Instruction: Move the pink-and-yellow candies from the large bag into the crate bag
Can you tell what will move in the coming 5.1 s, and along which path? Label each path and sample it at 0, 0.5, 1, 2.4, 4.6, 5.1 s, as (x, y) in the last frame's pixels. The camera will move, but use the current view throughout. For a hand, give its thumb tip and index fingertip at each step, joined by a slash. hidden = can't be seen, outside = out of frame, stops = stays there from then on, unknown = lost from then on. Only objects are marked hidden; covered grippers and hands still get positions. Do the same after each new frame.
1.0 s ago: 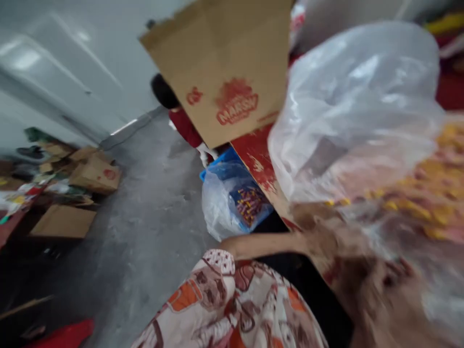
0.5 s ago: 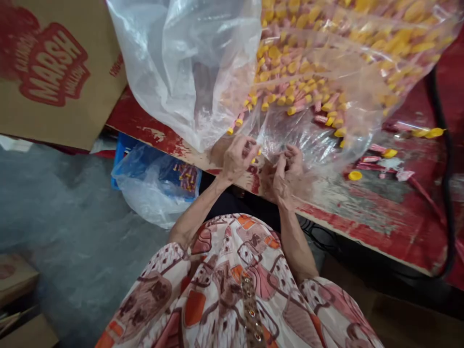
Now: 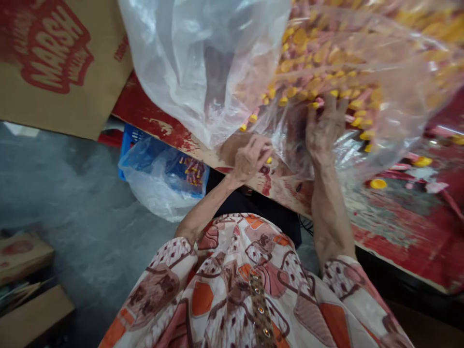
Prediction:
white translucent plastic bag: (203, 58) (203, 58) (203, 58) outside outside outside
pink-and-yellow candy stick: (268, 159) (258, 150) hidden hidden hidden hidden
pink-and-yellow candy stick: (318, 103) (299, 124) (287, 134) (283, 131) (275, 143) (270, 154)
left hand: (268, 147)/(268, 147) (256, 148)/(253, 147) (182, 167)/(181, 169) outside/(125, 3) (257, 129)/(249, 116) (270, 152)/(264, 147)
right hand: (311, 109)/(317, 100) (295, 130)/(294, 125) (285, 136)/(283, 131) (283, 131)/(279, 130) (273, 145)/(274, 140) (281, 155)/(277, 148)

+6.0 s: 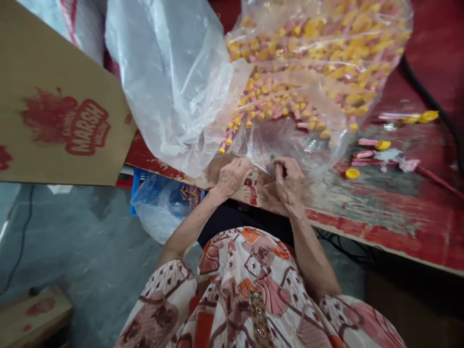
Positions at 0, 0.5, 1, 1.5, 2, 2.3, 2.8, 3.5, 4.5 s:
white translucent plastic bag: (174, 82) (174, 82) (174, 82) (174, 82) (170, 77) (172, 70) (169, 74) (182, 95) (182, 95)
pink-and-yellow candy stick: hidden hidden hidden hidden hidden hidden (277, 139) (235, 159) hidden
left hand: (248, 168)/(247, 168) (248, 170)/(247, 172) (248, 171)/(253, 170) (248, 168)/(251, 165) (181, 124)/(182, 122) (183, 106)/(180, 104) (191, 127)/(191, 125) (224, 157)/(227, 156) (244, 166)/(240, 166)
right hand: (278, 165)/(270, 164) (277, 165)/(272, 165) (277, 166)/(273, 165) (276, 122)/(276, 114) (273, 136)/(273, 131) (271, 134)/(271, 133) (271, 136)/(282, 140) (231, 160)/(239, 159) (273, 153)/(268, 147)

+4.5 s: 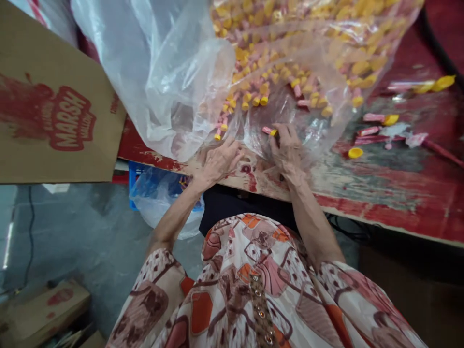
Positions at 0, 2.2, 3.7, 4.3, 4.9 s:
left hand: (241, 151)/(237, 152) (246, 140)/(251, 140) (184, 180)/(187, 182) (237, 162)/(244, 154) (227, 164)/(235, 158)
right hand: (271, 136)/(265, 129) (274, 133)/(269, 129) (280, 134)/(283, 128) (277, 134)/(284, 127) (269, 131)/(268, 133)

